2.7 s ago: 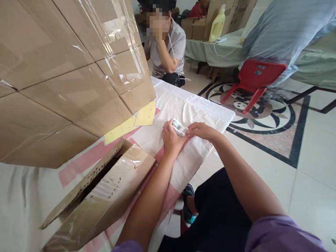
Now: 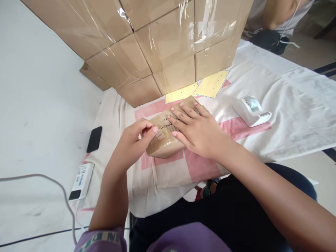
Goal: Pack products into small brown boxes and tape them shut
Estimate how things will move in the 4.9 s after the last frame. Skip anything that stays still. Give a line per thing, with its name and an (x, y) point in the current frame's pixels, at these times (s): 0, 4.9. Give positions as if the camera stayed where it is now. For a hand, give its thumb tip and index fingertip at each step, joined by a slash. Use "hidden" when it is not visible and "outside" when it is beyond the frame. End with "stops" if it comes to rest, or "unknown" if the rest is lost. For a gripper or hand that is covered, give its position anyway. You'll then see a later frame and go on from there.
small brown cardboard box: (173, 131) outside
left hand: (155, 128)/(152, 137) (153, 111)/(162, 111)
right hand: (173, 132)/(166, 118) outside

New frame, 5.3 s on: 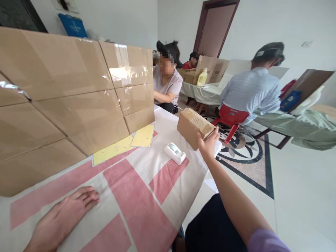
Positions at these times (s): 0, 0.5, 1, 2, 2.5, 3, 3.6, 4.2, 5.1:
small brown cardboard box: (195, 128) (169, 110) (166, 108) stops
left hand: (73, 189)/(89, 187) (74, 191)/(91, 196) (76, 198)/(74, 208) outside unknown
right hand: (198, 133)/(218, 126) (169, 114)/(181, 109) (131, 134)/(134, 130) outside unknown

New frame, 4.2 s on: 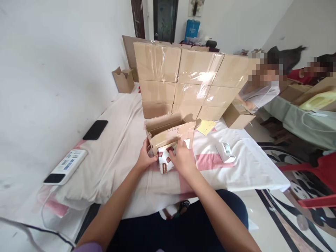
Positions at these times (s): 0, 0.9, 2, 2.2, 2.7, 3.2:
small brown cardboard box: (169, 133) (181, 156) (180, 162) stops
white and brown snack packet: (166, 159) (202, 117) hidden hidden hidden hidden
left hand: (160, 156)/(151, 137) (158, 165)/(161, 140) (161, 168)/(154, 140) (159, 167)/(157, 144) (156, 153)/(155, 141) (153, 156)/(152, 143)
right hand: (172, 150)/(174, 145) (222, 133)/(234, 133) (228, 142)/(224, 147) (216, 143)/(208, 151) (201, 149)/(206, 131) (196, 150)/(191, 145)

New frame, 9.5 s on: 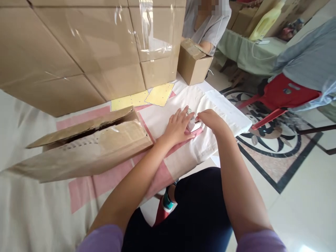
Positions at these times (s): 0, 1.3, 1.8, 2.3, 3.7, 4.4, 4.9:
right hand: (198, 118)/(198, 118) (192, 121)/(198, 125) (193, 119)/(199, 124) (192, 125)/(198, 127) (192, 129)/(201, 133) (196, 128)/(201, 131) (195, 130)/(194, 115)

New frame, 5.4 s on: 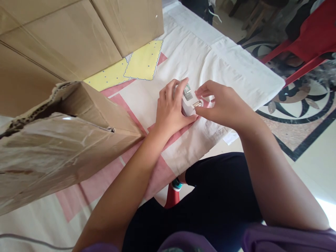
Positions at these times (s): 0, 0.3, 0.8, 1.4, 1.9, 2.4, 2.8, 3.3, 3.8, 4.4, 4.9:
right hand: (198, 110)/(195, 97) (198, 110)/(196, 102) (199, 110)/(209, 107) (201, 109)/(219, 105) (200, 108)/(216, 106) (194, 111)/(203, 99) (194, 112)/(205, 97) stops

